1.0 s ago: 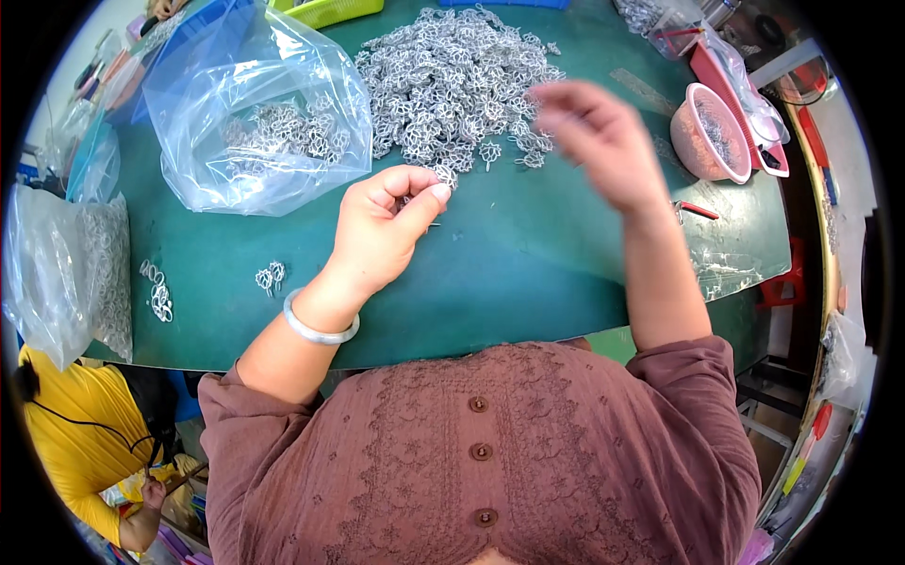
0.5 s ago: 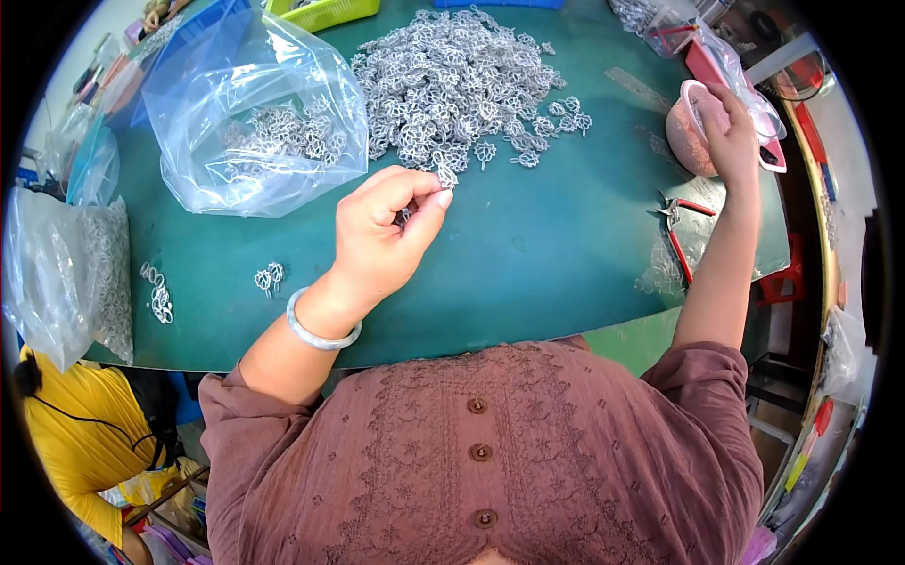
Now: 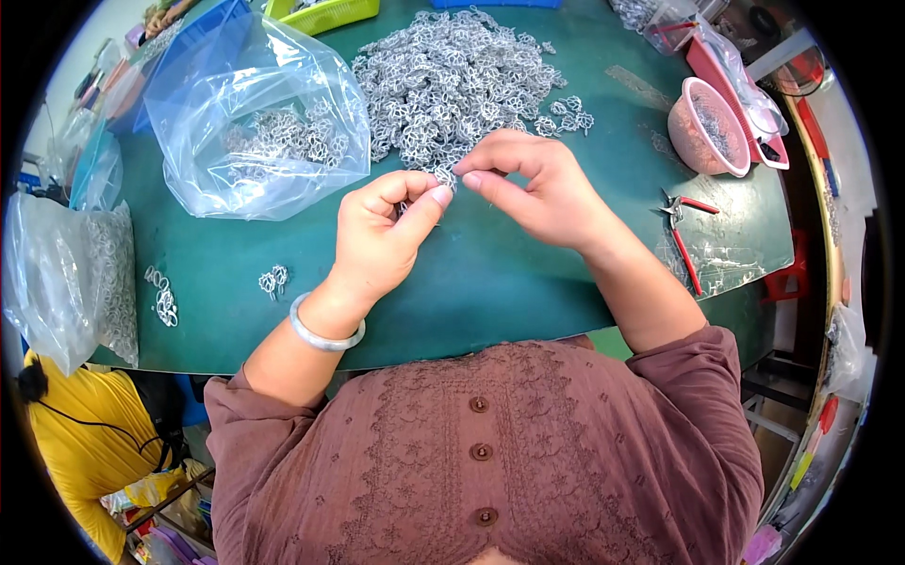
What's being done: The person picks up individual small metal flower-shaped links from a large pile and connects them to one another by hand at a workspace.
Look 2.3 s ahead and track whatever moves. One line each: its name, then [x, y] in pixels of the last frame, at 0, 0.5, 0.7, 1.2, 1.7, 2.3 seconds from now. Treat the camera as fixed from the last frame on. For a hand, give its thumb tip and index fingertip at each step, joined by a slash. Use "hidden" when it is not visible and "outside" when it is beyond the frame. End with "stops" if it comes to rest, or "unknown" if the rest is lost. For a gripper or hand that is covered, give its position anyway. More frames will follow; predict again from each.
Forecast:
small bunch of silver flower links: [403, 209] [407, 215] [408, 217] [412, 223] stops
right hand: [475, 181]/[467, 173] [468, 186]/[464, 184] [467, 188]/[463, 188] [469, 188]/[456, 166] [463, 196]/[445, 178] [466, 202]/[450, 178]

